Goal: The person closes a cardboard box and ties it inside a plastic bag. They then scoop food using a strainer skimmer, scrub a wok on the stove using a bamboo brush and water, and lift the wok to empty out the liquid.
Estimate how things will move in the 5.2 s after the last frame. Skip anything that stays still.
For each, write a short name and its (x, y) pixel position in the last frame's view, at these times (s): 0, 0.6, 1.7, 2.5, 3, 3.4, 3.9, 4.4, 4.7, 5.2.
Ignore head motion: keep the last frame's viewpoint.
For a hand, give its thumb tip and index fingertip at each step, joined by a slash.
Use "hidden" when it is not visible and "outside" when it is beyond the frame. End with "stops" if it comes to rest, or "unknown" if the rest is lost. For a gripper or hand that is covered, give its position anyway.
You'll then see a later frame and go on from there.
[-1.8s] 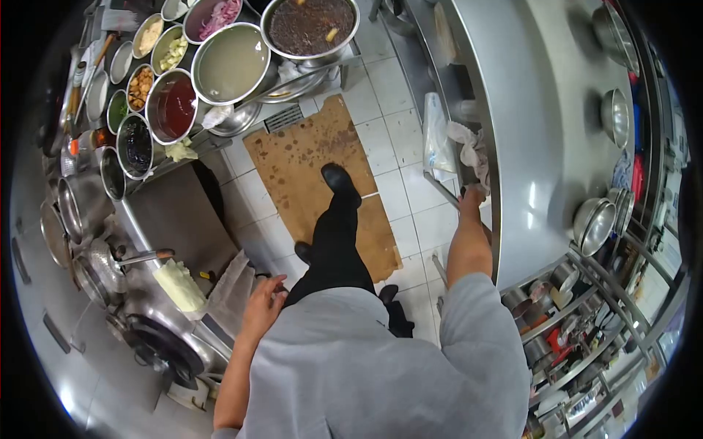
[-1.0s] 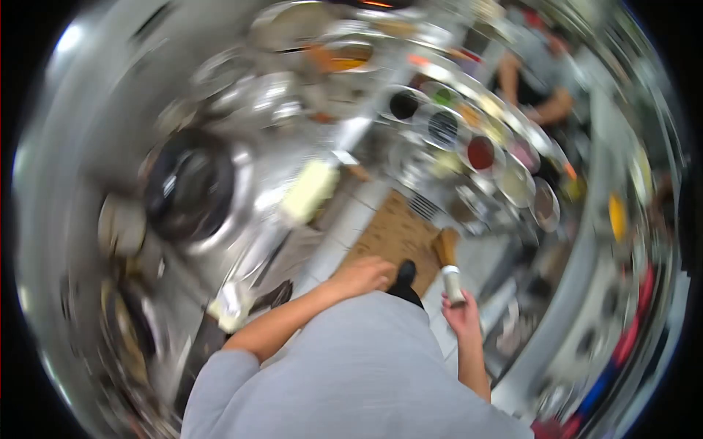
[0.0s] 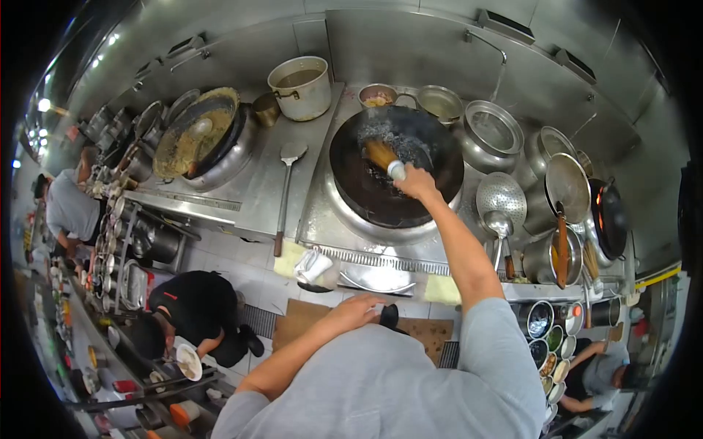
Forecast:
bamboo wok brush: (386, 159) (419, 180) (415, 166) (372, 150) (405, 207) (424, 190) (392, 158) (433, 129) (352, 154) (468, 163)
left hand: (376, 311)/(382, 299) (368, 301)/(372, 287) (371, 242)/(379, 216) (381, 259)/(390, 235) (377, 251)/(386, 235) (385, 250)/(393, 222) (354, 257)/(363, 231) (321, 261)/(329, 240) (352, 266)/(364, 248) (395, 226)/(398, 220)
right hand: (400, 181)/(409, 170) (440, 189)/(439, 172) (427, 177)/(432, 162) (389, 169)/(398, 148) (428, 214)/(425, 195) (447, 189)/(447, 168) (403, 180)/(411, 161) (423, 157)/(443, 140) (362, 181)/(376, 159) (480, 204)/(489, 176)

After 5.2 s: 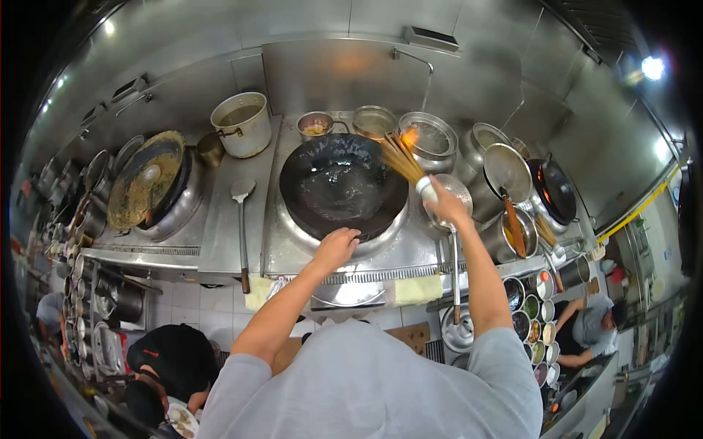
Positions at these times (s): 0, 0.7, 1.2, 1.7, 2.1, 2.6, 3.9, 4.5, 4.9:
bamboo wok brush: (411, 170) (354, 248) (401, 210) (430, 218) (428, 225) (377, 172) (334, 181) (375, 180) (409, 150)
black wok: (344, 187) (344, 201) (361, 183) (342, 203) (345, 184) stops
left hand: (356, 239)/(358, 233) (331, 245)/(323, 246) (376, 196)/(363, 194) (348, 251)/(337, 255) (350, 256)/(348, 235) (325, 276)/(327, 255) (347, 244)/(348, 236) (349, 242)/(352, 234) (325, 260)/(327, 236)
right hand: (428, 204)/(433, 178) (386, 263)/(380, 243) (419, 232)/(424, 215) (421, 242)/(432, 235) (416, 257)/(432, 247) (389, 172)/(396, 168) (346, 193)/(350, 183) (396, 204)/(402, 186) (426, 180)/(428, 159)

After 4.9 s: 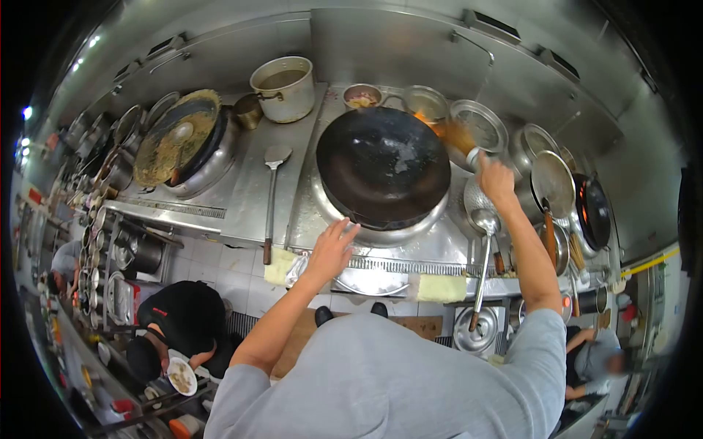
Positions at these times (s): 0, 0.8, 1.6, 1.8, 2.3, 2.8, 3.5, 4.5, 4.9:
bamboo wok brush: (461, 143) (431, 136) (441, 132) (353, 165) (408, 180) (382, 132) (357, 177) (442, 173) (481, 161)
left hand: (354, 247)/(360, 223) (383, 232)/(382, 229) (367, 229)/(370, 223) (364, 229)/(368, 218) (360, 250)/(371, 223) (370, 250)/(380, 224) (367, 242)/(378, 219) (379, 249)/(389, 223) (363, 245)/(375, 220)
right hand: (474, 179)/(479, 157) (416, 158)/(436, 151) (430, 165)/(448, 151) (375, 187)/(383, 173) (420, 196)/(431, 190) (374, 156)/(387, 147) (381, 194)/(392, 181) (442, 200)/(454, 189) (488, 194)/(500, 176)

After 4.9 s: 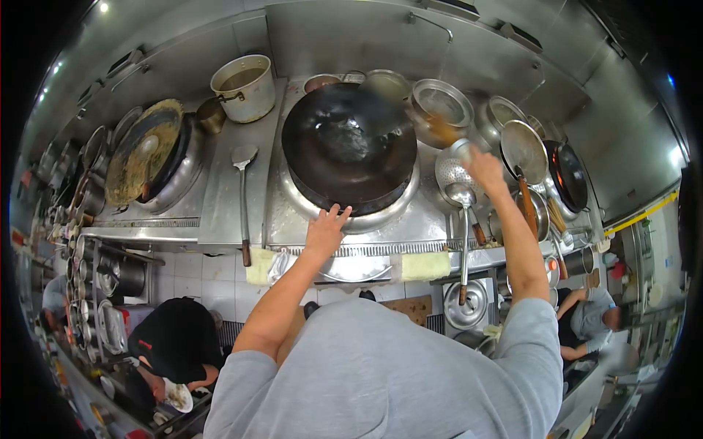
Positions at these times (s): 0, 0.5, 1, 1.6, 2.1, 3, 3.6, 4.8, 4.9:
bamboo wok brush: (448, 135) (345, 118) (421, 104) (490, 133) (442, 215) (429, 233) stops
black wok: (349, 147) (354, 150) (352, 152) (351, 149) (352, 149) (350, 154) (354, 150) (334, 142) (330, 127)
left hand: (340, 232)/(348, 205) (330, 230)/(335, 203) (353, 236)/(358, 208) (342, 232)/(351, 206) (341, 233)/(349, 206) (357, 225)/(360, 218) (289, 191)/(294, 177) (343, 130)/(328, 133) (315, 89)/(303, 98)
right hand: (459, 166)/(469, 147) (353, 145)/(361, 132) (406, 139)/(425, 126) (466, 167)/(474, 166) (424, 245)/(435, 244) (415, 374)/(416, 373) (392, 387)/(396, 382) (385, 409)/(389, 404) (384, 408)/(388, 404)

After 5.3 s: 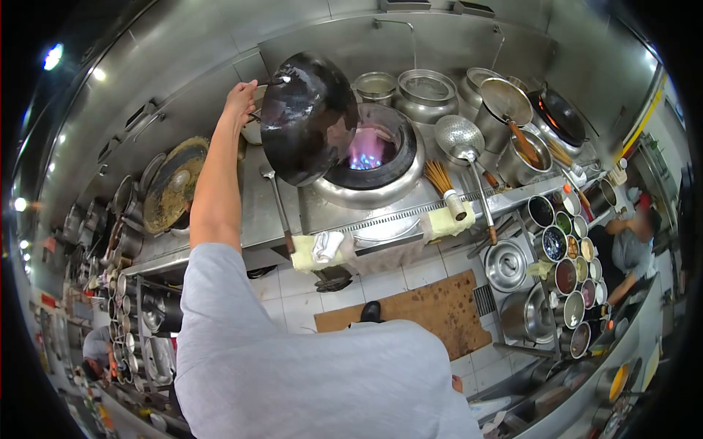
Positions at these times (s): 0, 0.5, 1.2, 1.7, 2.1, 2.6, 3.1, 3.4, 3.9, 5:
black wok: (309, 119) (358, 151) (363, 132) (361, 135) (373, 142) (373, 142) (373, 142) (361, 140) stops
left hand: (257, 76)/(253, 84) (359, 133)/(348, 135) (365, 191)/(363, 173) (400, 204)/(407, 181) (419, 321)/(430, 319) (444, 333)/(459, 333) (436, 261)/(435, 255) (392, 187)/(392, 166) (329, 190)/(331, 167) (356, 193)/(361, 172)
right hand: (447, 372)/(450, 366) (456, 356)/(459, 351) (426, 402)/(432, 399) (438, 383)/(443, 379) (454, 361)/(459, 359) (401, 410)/(398, 410) (452, 372)/(456, 367) (453, 370)/(457, 366) (445, 375)/(449, 371) (448, 347)/(453, 341)

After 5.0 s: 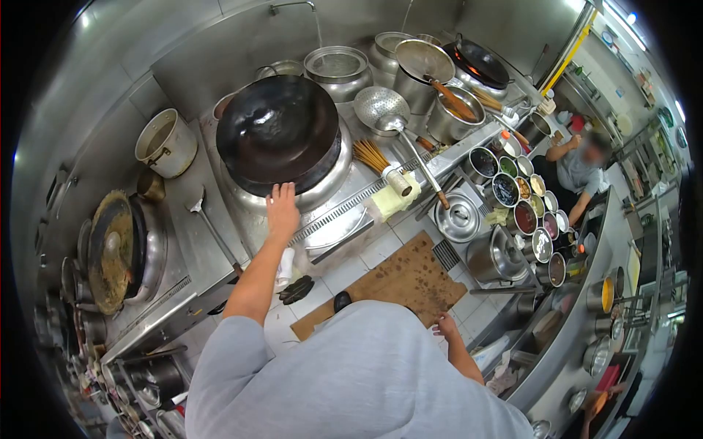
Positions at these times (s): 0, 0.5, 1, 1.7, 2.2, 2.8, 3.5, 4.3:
black wok: (278, 134) (279, 137) (277, 140) (273, 128) (297, 134) (297, 134) hidden hidden
long steel ladle: (418, 160) (415, 160) (403, 100) (342, 181) (342, 181) (342, 181) hidden hidden
left hand: (292, 204)/(291, 180) (314, 191)/(314, 169) (313, 175)/(313, 170) (318, 182)/(317, 175) (439, 308)/(446, 303) (488, 335)/(488, 331) (505, 379)/(504, 380) (560, 358)/(566, 359)
right hand: (435, 318)/(436, 310) (444, 213)/(455, 200) (412, 146)/(418, 138) (402, 229)/(403, 215) (432, 354)/(440, 349) (509, 416)/(515, 422) (506, 421)/(510, 425) (509, 421)/(511, 429)

